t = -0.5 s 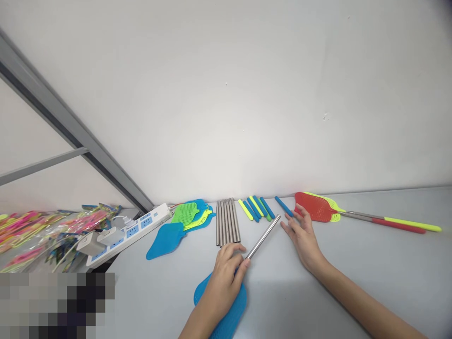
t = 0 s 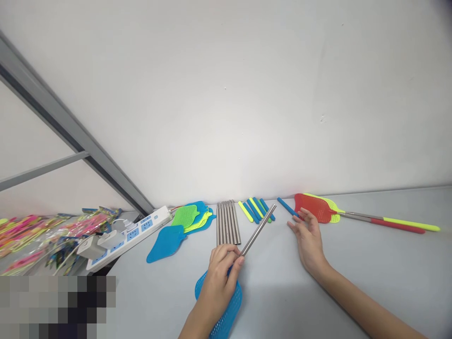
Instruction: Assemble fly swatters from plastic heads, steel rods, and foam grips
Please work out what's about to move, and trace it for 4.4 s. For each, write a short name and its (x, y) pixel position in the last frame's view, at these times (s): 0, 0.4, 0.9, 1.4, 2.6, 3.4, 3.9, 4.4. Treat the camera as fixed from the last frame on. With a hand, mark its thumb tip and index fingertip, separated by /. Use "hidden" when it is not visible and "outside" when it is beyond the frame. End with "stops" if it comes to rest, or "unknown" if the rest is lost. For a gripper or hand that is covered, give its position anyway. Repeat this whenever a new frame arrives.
blue plastic swatter head: (218, 300) (218, 301) (218, 301) (218, 298) (213, 288) (209, 283) stops
steel rod: (258, 231) (260, 232) (261, 234) (260, 234) (260, 234) (266, 249) stops
blue foam grip: (289, 208) (286, 208) (283, 209) (286, 208) (290, 205) (295, 216) (293, 222) (296, 222)

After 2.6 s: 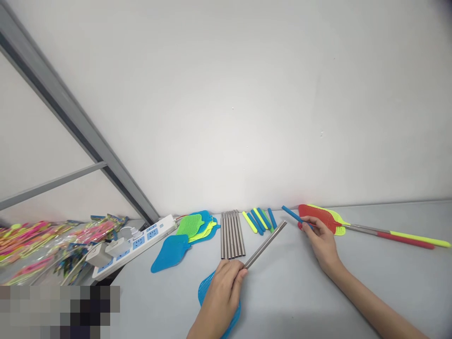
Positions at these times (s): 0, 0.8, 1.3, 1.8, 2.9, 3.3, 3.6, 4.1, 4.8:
blue plastic swatter head: (219, 300) (215, 294) (214, 294) (214, 295) (209, 297) (212, 296) (212, 294) (215, 298) (207, 300)
steel rod: (265, 245) (272, 261) (270, 259) (270, 258) (265, 257) (268, 261) (271, 265) (267, 277) (260, 279)
blue foam grip: (295, 216) (299, 228) (298, 233) (300, 233) (295, 236) (300, 241) (308, 249) (304, 263) (295, 270)
left hand: (243, 273)/(248, 278) (252, 276)/(252, 283) (251, 273)/(252, 280) (252, 274)/(252, 280) (251, 272)/(249, 281) (254, 274)/(253, 282) (256, 277)/(255, 284) (261, 283)/(260, 289) (260, 283)/(262, 290)
right hand: (304, 224)/(302, 219) (309, 222)/(305, 217) (307, 224)/(303, 221) (308, 224)/(304, 222) (307, 223)/(301, 223) (308, 221)/(301, 224) (316, 216)/(308, 217) (302, 222)/(293, 224) (293, 228)/(283, 231)

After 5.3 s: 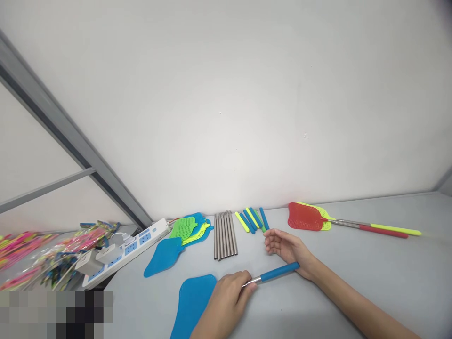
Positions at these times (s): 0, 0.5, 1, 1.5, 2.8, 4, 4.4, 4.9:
blue plastic swatter head: (194, 306) (197, 314) (196, 320) (197, 321) (194, 290) (195, 300) (197, 299) (198, 304)
steel rod: (247, 283) (254, 286) (258, 290) hidden (239, 267) (248, 283) (249, 283) (250, 280)
blue foam grip: (280, 271) (282, 274) (279, 280) (277, 284) (264, 260) (269, 279) (270, 280) (272, 274)
left hand: (254, 283)/(254, 291) (257, 288)/(257, 299) (259, 292)/(258, 302) (261, 295)/(259, 306) (240, 269)/(239, 282) (244, 286)/(245, 297) (244, 287)/(248, 298) (248, 282)/(250, 292)
right hand: (277, 230)/(266, 234) (277, 231)/(266, 236) (275, 233)/(263, 241) (272, 238)/(274, 257) (267, 246)/(263, 257) (268, 277)/(269, 289) (268, 276)/(270, 289) (270, 274)/(280, 280)

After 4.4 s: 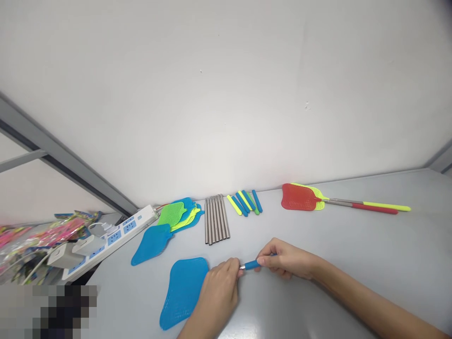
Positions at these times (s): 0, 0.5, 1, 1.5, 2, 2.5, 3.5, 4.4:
blue plastic swatter head: (186, 289) (186, 294) (184, 284) (177, 269) (182, 236) (170, 262) (165, 274) (167, 278)
steel rod: (241, 267) (242, 265) (240, 261) (230, 255) (230, 237) (229, 257) stops
blue foam grip: (262, 263) (264, 257) (263, 256) (263, 251) (265, 243) (264, 254) stops
left hand: (236, 271)/(239, 280) (240, 266)/(242, 274) (240, 264)/(243, 269) (239, 268)/(246, 258) (236, 261)/(241, 265) (204, 251)/(207, 229) (207, 251)/(224, 236) (219, 252)/(232, 253)
right hand: (260, 261)/(262, 272) (262, 258)/(272, 263) (263, 253)/(273, 261) (264, 248)/(266, 256) (265, 239)/(264, 244) (263, 252)/(261, 261) (263, 254)/(251, 254) (263, 248)/(255, 250)

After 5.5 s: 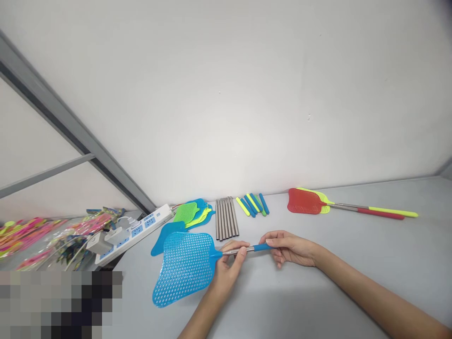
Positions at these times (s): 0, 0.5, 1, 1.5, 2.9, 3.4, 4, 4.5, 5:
blue plastic swatter head: (186, 266) (187, 266) (187, 264) (186, 261) (190, 251) (190, 248) stops
left hand: (245, 249)/(247, 246) (245, 247)/(249, 245) (245, 247)/(248, 246) (243, 248)/(247, 245) (211, 243)/(222, 227) (218, 240)/(227, 235) (218, 240)/(228, 240) stops
right hand: (270, 242)/(262, 244) (270, 240)/(261, 242) (269, 240)/(261, 242) (270, 244)/(270, 255) (272, 240)/(272, 248) (272, 243)/(276, 256) (271, 239)/(267, 253) (273, 255)/(266, 252) (272, 254)/(267, 256)

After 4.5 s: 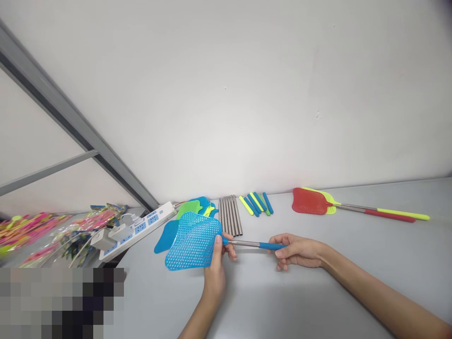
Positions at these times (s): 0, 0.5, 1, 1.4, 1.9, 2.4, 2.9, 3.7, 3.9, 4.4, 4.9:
blue plastic swatter head: (195, 242) (193, 245) (194, 242) (196, 243) (198, 248) (200, 250) (201, 247) (211, 245) (213, 248) (221, 246) (228, 252)
steel rod: (244, 243) (245, 243) (245, 242) (245, 242) (247, 244) (248, 246) (247, 244) (258, 243) (259, 243) (267, 248) (268, 247)
blue foam grip: (278, 247) (278, 246) (277, 245) (277, 245) (279, 245) (280, 246) (280, 245) (289, 244) (290, 243) (309, 254) (305, 245)
left hand: (220, 237)/(230, 238) (222, 238)/(230, 239) (221, 237)/(231, 239) (221, 237)/(232, 240) (225, 242)/(238, 242) (228, 243)/(241, 243) (227, 241)/(241, 243) (235, 241)/(244, 258) (239, 243)/(249, 260) (242, 243)/(262, 262) (259, 257)/(279, 283)
right hand: (278, 256)/(271, 252) (277, 254)/(271, 256) (277, 252)/(271, 255) (277, 251)/(270, 253) (278, 253)/(275, 255) (279, 254)/(274, 254) (278, 254)/(272, 253) (265, 253)/(252, 262) (269, 242)/(257, 267) (270, 241)/(263, 253) (270, 237)/(257, 243)

